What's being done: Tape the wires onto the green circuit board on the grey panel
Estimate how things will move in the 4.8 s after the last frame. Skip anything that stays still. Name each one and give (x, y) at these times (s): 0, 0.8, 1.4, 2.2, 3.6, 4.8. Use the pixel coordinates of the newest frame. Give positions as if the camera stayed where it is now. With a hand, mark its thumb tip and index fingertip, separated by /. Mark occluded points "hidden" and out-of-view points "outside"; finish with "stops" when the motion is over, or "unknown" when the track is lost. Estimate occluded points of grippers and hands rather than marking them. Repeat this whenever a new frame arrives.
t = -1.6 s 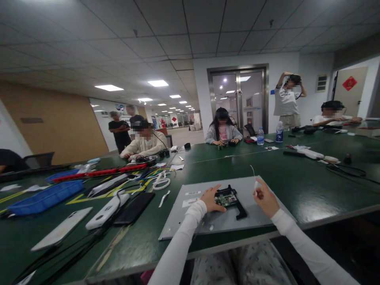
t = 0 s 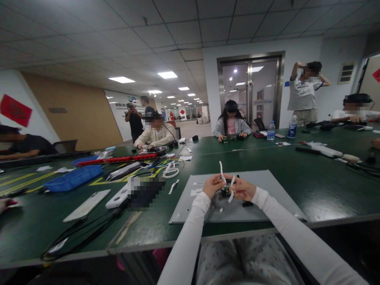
white tape strip: (222, 171) (198, 174) (200, 178) stops
white tape strip: (232, 188) (234, 183) (233, 182) (236, 177) (242, 187) (250, 194)
left hand: (226, 184)/(224, 175) (198, 184)/(199, 184) (200, 184)/(200, 178) (227, 187)/(229, 185) (232, 193)/(233, 192) (226, 199)/(231, 189)
right hand: (234, 189)/(225, 175) (234, 183)/(229, 174) (235, 183)/(231, 179) (236, 180)/(234, 176) (253, 183)/(253, 183) (265, 191)/(263, 189)

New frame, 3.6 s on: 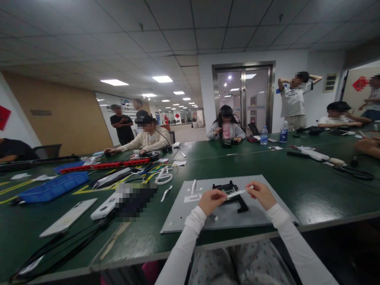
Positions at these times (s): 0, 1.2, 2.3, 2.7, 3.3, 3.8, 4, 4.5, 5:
white tape strip: (236, 193) (244, 201) (238, 205) stops
left hand: (226, 199)/(227, 198) (220, 206)/(225, 195) (223, 210)/(227, 205) (222, 209)/(225, 208) (225, 209)/(230, 209) (228, 211)/(232, 209) (229, 211)/(233, 208) (228, 212)/(232, 208) (225, 212)/(230, 210)
right hand: (247, 189)/(247, 189) (258, 197)/(256, 195) (251, 201)/(249, 199) (251, 201)/(250, 199) (254, 202)/(250, 203) (254, 202)/(250, 203) (254, 203)/(249, 204) (254, 204)/(248, 205) (255, 202)/(252, 206)

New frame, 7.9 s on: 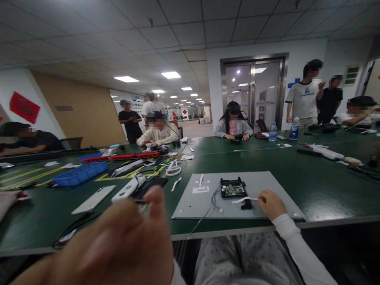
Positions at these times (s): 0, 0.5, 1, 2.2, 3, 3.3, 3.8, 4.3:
white tape strip: (201, 180) (201, 178) (202, 178) (213, 177) (216, 189) (215, 191) (215, 193) (214, 194)
white tape strip: (245, 199) (244, 199) (244, 199) (255, 199) stops
right hand: (262, 198)/(259, 201) (261, 199)/(258, 201) (261, 199)/(257, 201) (228, 190)/(221, 185) (226, 188)/(223, 189) (224, 191)/(223, 192) (222, 196)/(221, 198) (221, 200)/(220, 200)

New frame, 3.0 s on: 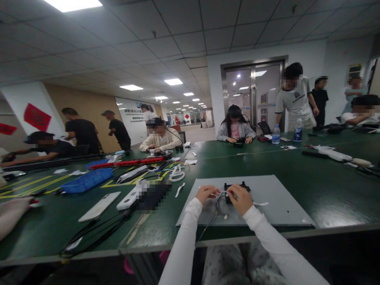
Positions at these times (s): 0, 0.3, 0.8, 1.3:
right hand: (230, 193)/(228, 194) (229, 196)/(227, 197) (227, 201)/(226, 203) (226, 206)/(225, 205)

